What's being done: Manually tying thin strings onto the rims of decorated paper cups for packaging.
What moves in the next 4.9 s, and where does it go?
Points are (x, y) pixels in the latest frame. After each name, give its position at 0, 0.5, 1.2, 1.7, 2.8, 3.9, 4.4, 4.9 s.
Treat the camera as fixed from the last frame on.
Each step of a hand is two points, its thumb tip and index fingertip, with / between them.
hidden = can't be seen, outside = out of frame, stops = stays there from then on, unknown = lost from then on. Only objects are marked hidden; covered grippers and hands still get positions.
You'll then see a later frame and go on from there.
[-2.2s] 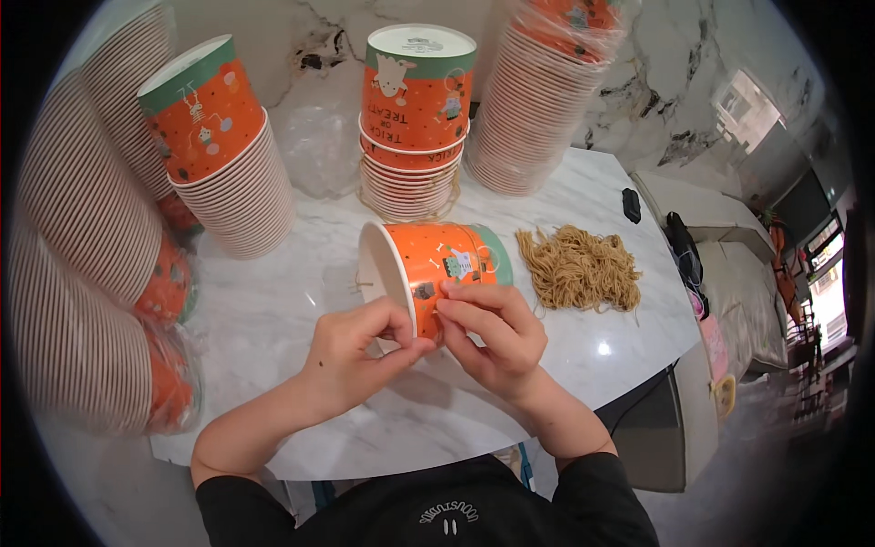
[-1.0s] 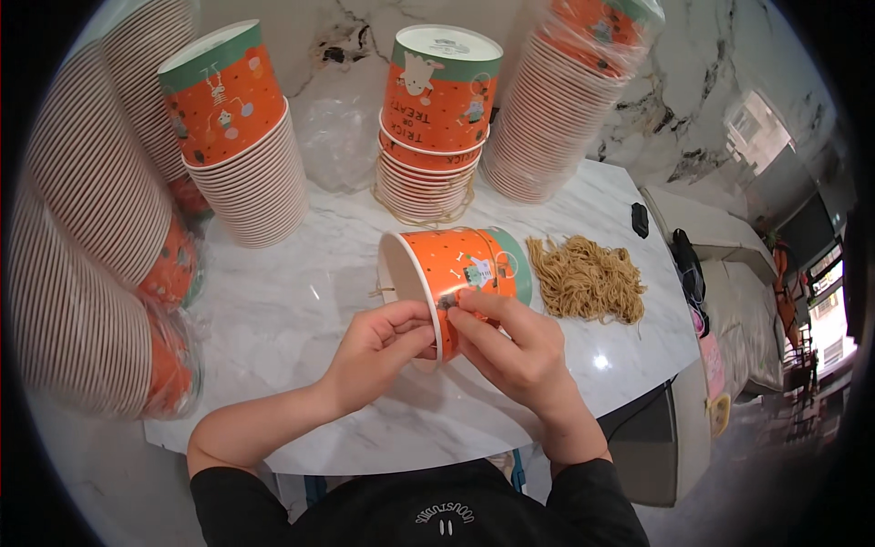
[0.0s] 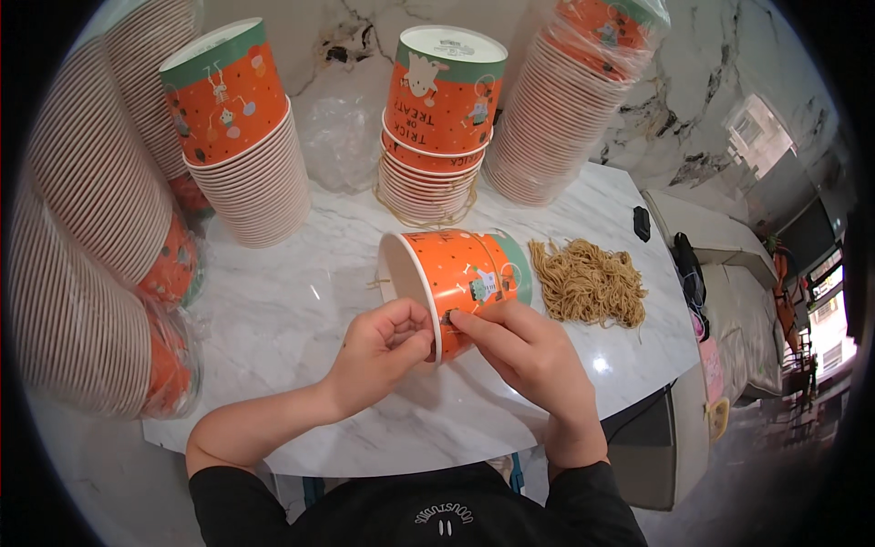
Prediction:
orange Halloween paper cup: (451, 283) (430, 309) (435, 436) (415, 385) (399, 379) (395, 384) (394, 385) (399, 394)
thin tan string: (495, 265) (469, 316) (389, 354) (379, 302) (372, 288) (345, 384) stops
left hand: (427, 336)/(437, 331) (425, 352)/(428, 346) (377, 327)/(391, 297) (375, 303)/(382, 295) (368, 289)/(360, 295) (374, 292)/(363, 272) (379, 300)/(373, 298) (380, 289)/(371, 299)
right hand: (481, 342)/(461, 321) (480, 333)/(473, 310) (407, 359)/(396, 350) (399, 311)/(390, 301) (397, 300)/(389, 285) (389, 294)/(392, 279) (399, 299)/(397, 274) (412, 305)/(403, 300)

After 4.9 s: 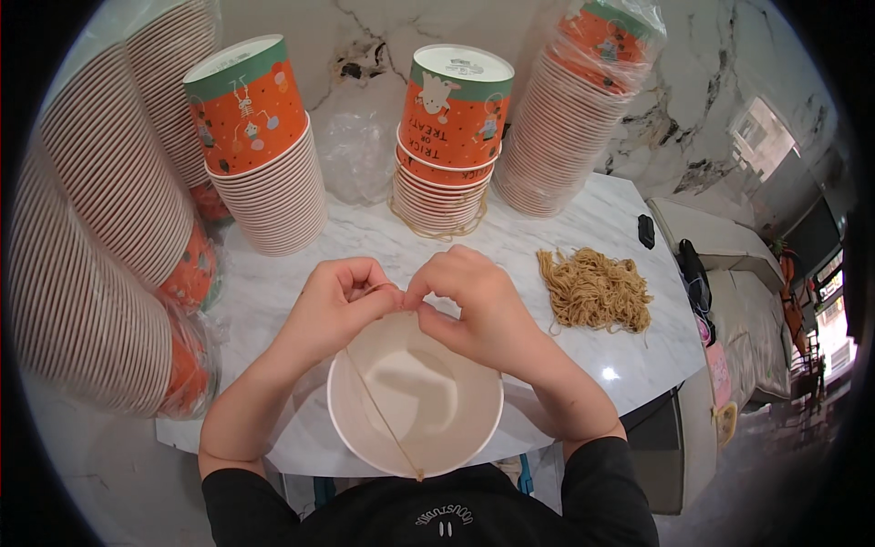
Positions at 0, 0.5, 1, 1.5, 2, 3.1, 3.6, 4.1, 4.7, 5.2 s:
orange Halloween paper cup: (416, 392) (427, 397) (429, 401) (426, 402) (423, 403) (424, 392) (422, 389) (427, 378) stops
left hand: (399, 294)/(390, 304) (401, 291)/(399, 301) (408, 300)/(407, 311) (403, 314)/(400, 313) (405, 315)/(402, 310) (395, 307)/(390, 300) (391, 296)/(390, 290) (403, 288)/(403, 278) (405, 287)/(401, 277) (401, 289)/(391, 281)
right hand: (429, 309)/(421, 304) (411, 316)/(422, 302) (422, 318)/(429, 312) (418, 330)/(425, 323) (417, 329)/(414, 319) (419, 309)/(422, 300) (417, 309)/(414, 303) (428, 287)/(430, 277) (424, 288)/(431, 279) (423, 296)/(427, 286)

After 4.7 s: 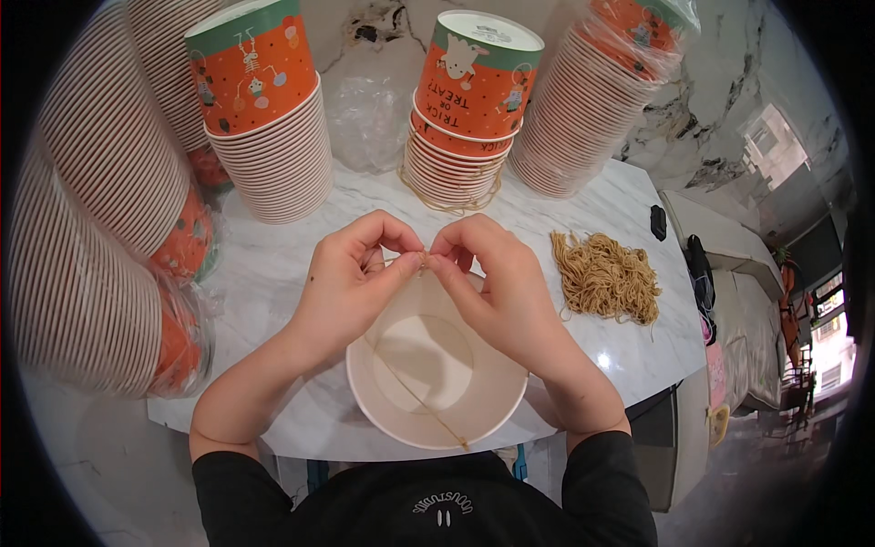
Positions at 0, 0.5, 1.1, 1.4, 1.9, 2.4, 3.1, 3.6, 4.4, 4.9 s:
orange Halloween paper cup: (435, 358) (439, 360) (436, 363) (438, 367) (435, 368) (433, 376) (431, 374) (435, 371) (441, 403) (405, 407)
thin tan string: (383, 361) (381, 362) (378, 362) (380, 358) (379, 357) (375, 359) (371, 356) (363, 352) (411, 339) (313, 355)
left hand: (416, 261)/(412, 251) (411, 263)/(401, 255) (401, 288)/(406, 277) (402, 289)/(414, 282) (405, 283)/(403, 288) (400, 291)/(395, 298) (386, 265)/(389, 267) (391, 272)/(390, 258) (420, 350)/(413, 302) (334, 402)/(263, 405)
right hand: (437, 264)/(445, 255) (436, 272)/(440, 262) (429, 273)/(432, 269) (434, 278)/(430, 276) (429, 289)/(428, 276) (416, 301)/(417, 285) (419, 299)/(425, 290) (424, 296)/(432, 284) (411, 342)/(404, 320) (402, 329)/(402, 317)

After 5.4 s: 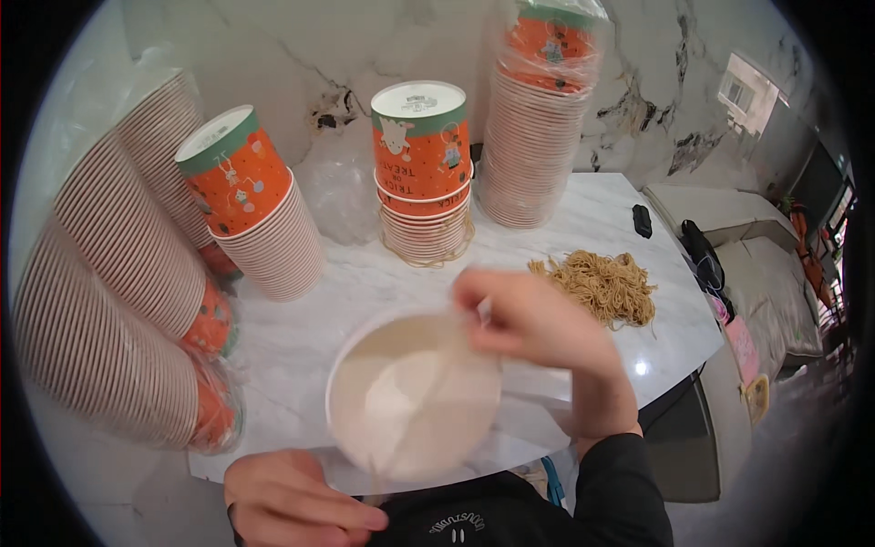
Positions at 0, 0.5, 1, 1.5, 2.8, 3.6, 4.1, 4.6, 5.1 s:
orange Halloween paper cup: (413, 394) (443, 12) (407, 97) (413, 148) (413, 148) (355, 50) (316, 63) (352, 91) (359, 150)
thin tan string: (427, 403) (379, 97) hidden hidden (414, 225) (395, 106) (376, 93) (338, 190) (458, 194)
orange Halloween paper cup: (421, 141) (421, 141) (421, 141) (421, 141) (421, 141) (390, 70) (356, 74) (381, 127) (398, 248)
left hand: (360, 543)/(330, 546) (414, 481)/(432, 435) (402, 466)/(418, 407) (376, 417)/(376, 356) (389, 225)/(338, 190) (329, 106)/(346, 108) (293, 128)/(324, 117) (301, 199)/(326, 164) (287, 200)/(303, 171)
right hand: (471, 328)/(471, 309) (527, 53)/(535, 45) (483, 121)/(484, 108) (477, 168)/(487, 138) (477, 146)/(458, 172) (443, 91)/(436, 56) (415, 128)/(408, 138) (387, 211)/(378, 205) (477, 185)/(495, 175)

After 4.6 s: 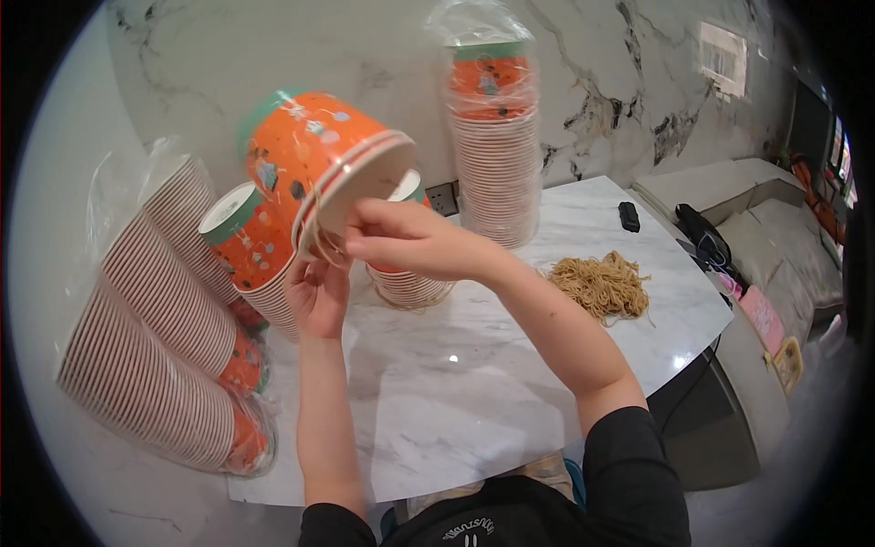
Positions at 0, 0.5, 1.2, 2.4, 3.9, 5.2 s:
orange Halloween paper cup: (323, 164) (334, 210) (391, 177) (387, 195) stops
thin tan string: (325, 243) (428, 230) (415, 230) (434, 251) hidden hidden
orange Halloween paper cup: (349, 189) (377, 283) (396, 230) (409, 243) stops
short stack of orange paper cups: hidden hidden hidden hidden (277, 260) (387, 358)
orange Halloween paper cup: (247, 237) (247, 237) (247, 237) (247, 237) (239, 214) (397, 305)
left hand: (301, 254)/(316, 223) (292, 256)/(302, 231) (332, 191)/(340, 190) (394, 286)/(359, 246) (264, 251)/(227, 248) (416, 363)/(339, 318)
right hand: (355, 255)/(352, 250) (437, 220)/(450, 209) (445, 190)/(438, 180) (444, 253)/(463, 216) (270, 273)/(289, 208) (418, 342)/(471, 251)

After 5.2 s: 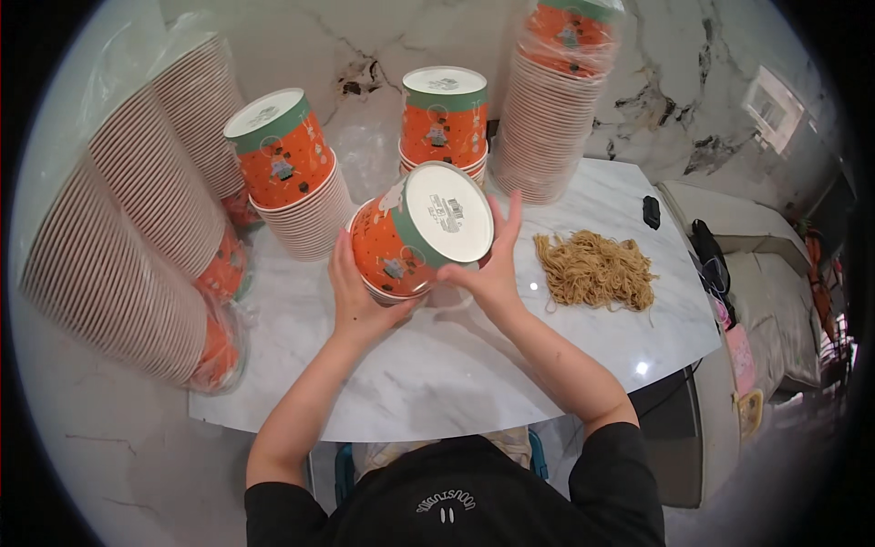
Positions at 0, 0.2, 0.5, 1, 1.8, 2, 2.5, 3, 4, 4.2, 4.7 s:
short stack of orange paper cups: (387, 284) (371, 277) (383, 259) (395, 229) (377, 188) stops
orange Halloween paper cup: (421, 230) (415, 226) (426, 204) (488, 154) (408, 260) (383, 290) (391, 279) stops
thin tan string: hidden hidden hidden hidden hidden hidden (544, 245) (460, 242) (432, 272) (437, 274) (456, 247)
left hand: (414, 296)/(346, 231) (414, 295)/(336, 232) (416, 288)/(336, 224) (392, 273)/(343, 229) (319, 225)/(320, 212) (404, 303)/(411, 248) (439, 350)/(451, 278) (421, 283)/(427, 238) (423, 272)/(434, 278) (426, 274)/(428, 291) (442, 283)/(440, 273)
right hand: (429, 275)/(503, 194) (435, 250)/(497, 167) (455, 227)/(504, 152) (579, 161)/(592, 124) (483, 262)/(437, 288) (460, 284)/(443, 297) (542, 258)/(547, 252) (482, 239)/(479, 227) (448, 277)/(430, 263) (453, 277)/(437, 265) (474, 254)/(470, 240)

